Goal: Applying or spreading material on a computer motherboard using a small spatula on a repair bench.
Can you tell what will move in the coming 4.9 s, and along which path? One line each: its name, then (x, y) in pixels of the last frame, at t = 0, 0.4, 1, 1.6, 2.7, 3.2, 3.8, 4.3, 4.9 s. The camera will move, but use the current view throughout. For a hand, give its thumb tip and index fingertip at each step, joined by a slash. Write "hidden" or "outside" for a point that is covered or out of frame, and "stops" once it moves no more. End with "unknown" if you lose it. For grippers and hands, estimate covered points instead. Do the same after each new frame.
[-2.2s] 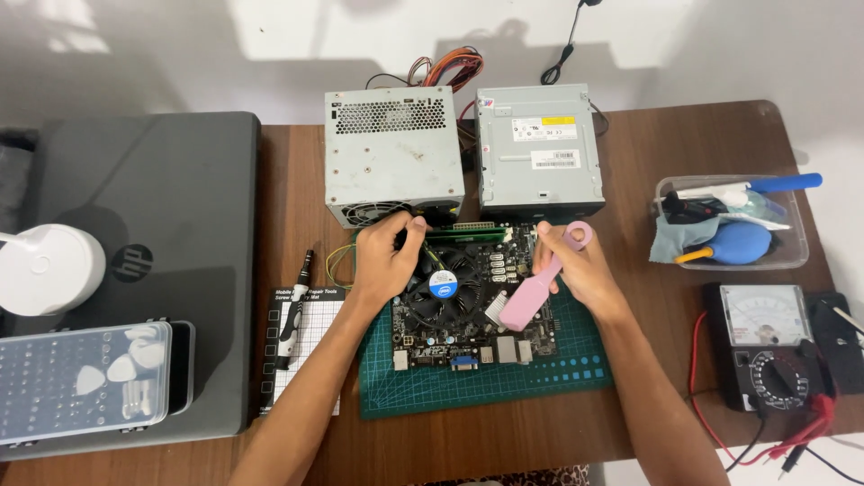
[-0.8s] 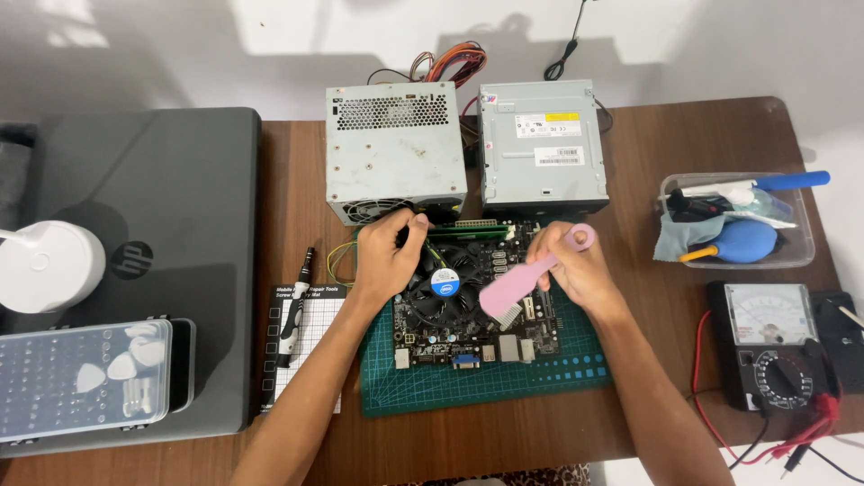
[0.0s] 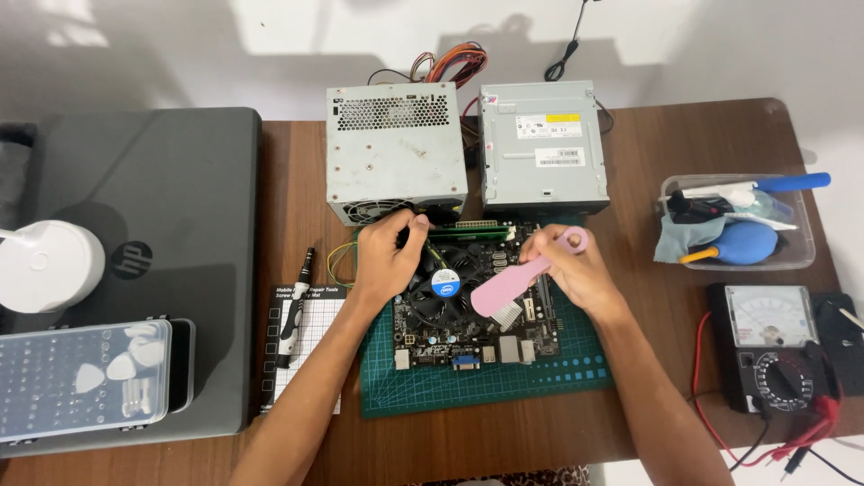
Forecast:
pink plastic brush: (529, 273) (530, 271) (526, 276) (546, 250) (548, 243) (551, 258) (549, 253) (550, 250) (547, 238)
right hand: (540, 235)/(532, 255) (545, 226)/(535, 253) (549, 229)/(531, 259) (590, 197)/(560, 233) (585, 198)/(562, 231) (575, 202)/(561, 241) (575, 203)/(561, 240) (588, 200)/(563, 238) (601, 201)/(589, 213)

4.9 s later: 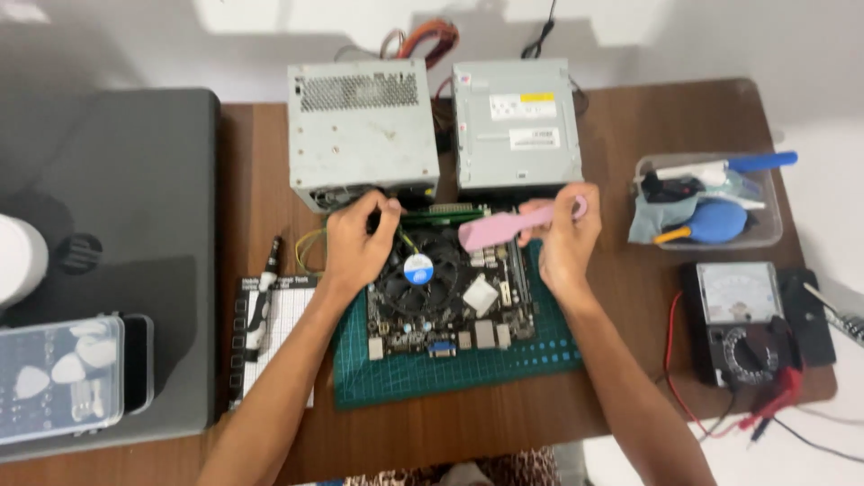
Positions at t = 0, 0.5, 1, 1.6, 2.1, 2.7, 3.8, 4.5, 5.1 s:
pink plastic brush: (521, 223) (516, 256) (516, 255) (533, 232) (544, 228) (546, 222) (544, 221) (534, 242) (541, 236)
right hand: (574, 184)/(562, 196) (553, 190)/(534, 207) (558, 191)/(533, 208) (602, 194)/(572, 200) (620, 197)/(587, 200) (624, 197)/(589, 199) (621, 194)/(587, 198) (599, 187)/(564, 204) (613, 191)/(576, 201)

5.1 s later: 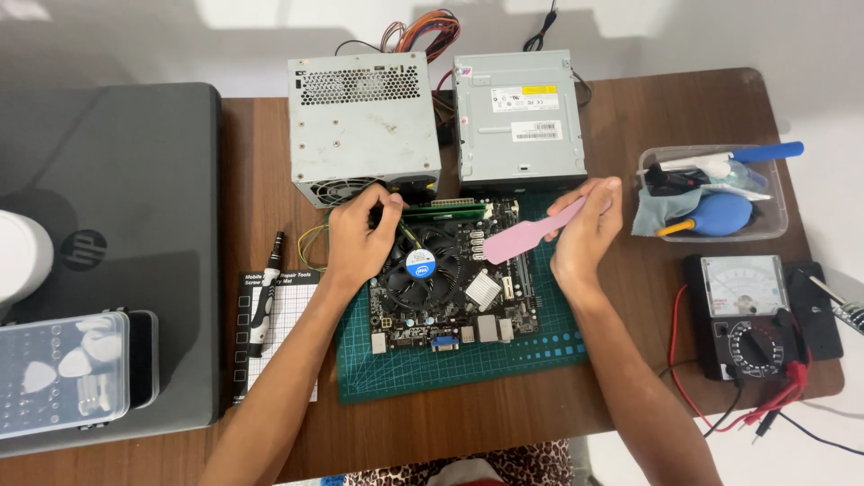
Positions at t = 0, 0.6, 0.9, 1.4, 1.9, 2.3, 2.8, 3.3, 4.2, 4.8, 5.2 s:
pink plastic brush: (544, 228) (550, 224) (551, 228) (539, 228) (544, 227) (542, 224) (540, 227) (534, 231) (522, 246) (517, 244) (516, 253)
right hand: (617, 182)/(580, 193) (633, 187)/(592, 192) (635, 196)/(593, 201) (612, 183)/(575, 194) (619, 181)/(580, 192) (616, 179)/(578, 190) (611, 179)/(574, 190) (600, 176)/(565, 192) (561, 180)/(544, 201) (555, 180)/(536, 206) (547, 181)/(529, 209)

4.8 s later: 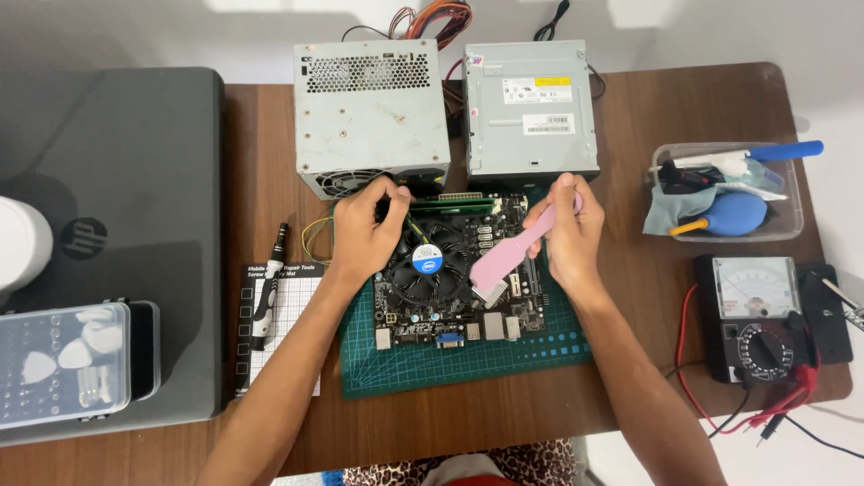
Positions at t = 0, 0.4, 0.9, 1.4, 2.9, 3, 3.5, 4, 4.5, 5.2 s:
pink plastic brush: (527, 240) (525, 249) (526, 250) (530, 252) (531, 234) (528, 224) (526, 212) (528, 225) stops
right hand: (568, 175)/(547, 201) (559, 176)/(540, 205) (564, 179)/(537, 205) (565, 176)/(538, 205) (583, 174)/(554, 194) (585, 173)/(557, 189) (579, 171)/(565, 186) (587, 171)/(559, 193) (552, 175)/(553, 192) (575, 168)/(552, 197)

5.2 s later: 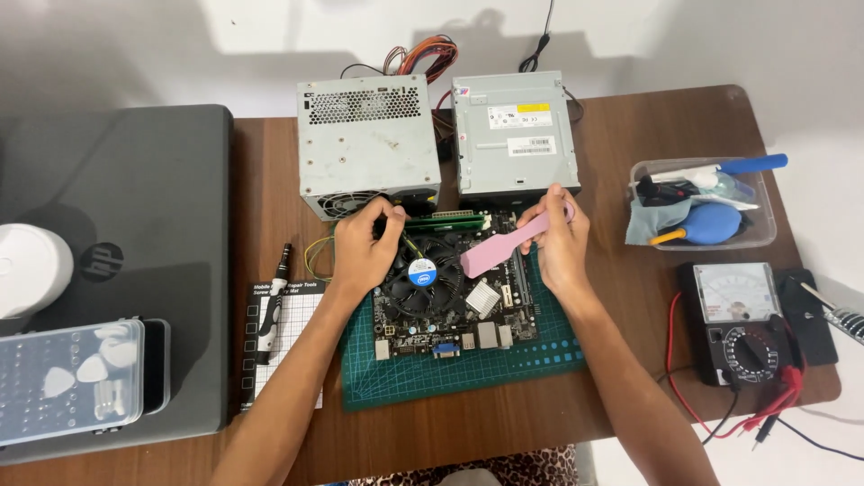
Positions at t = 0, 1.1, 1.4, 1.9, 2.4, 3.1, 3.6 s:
right hand: (556, 185)/(537, 212) (577, 187)/(538, 217) (579, 185)/(538, 214) (583, 186)/(539, 214) (590, 188)/(543, 212) (588, 187)/(543, 215) (582, 187)/(541, 217)

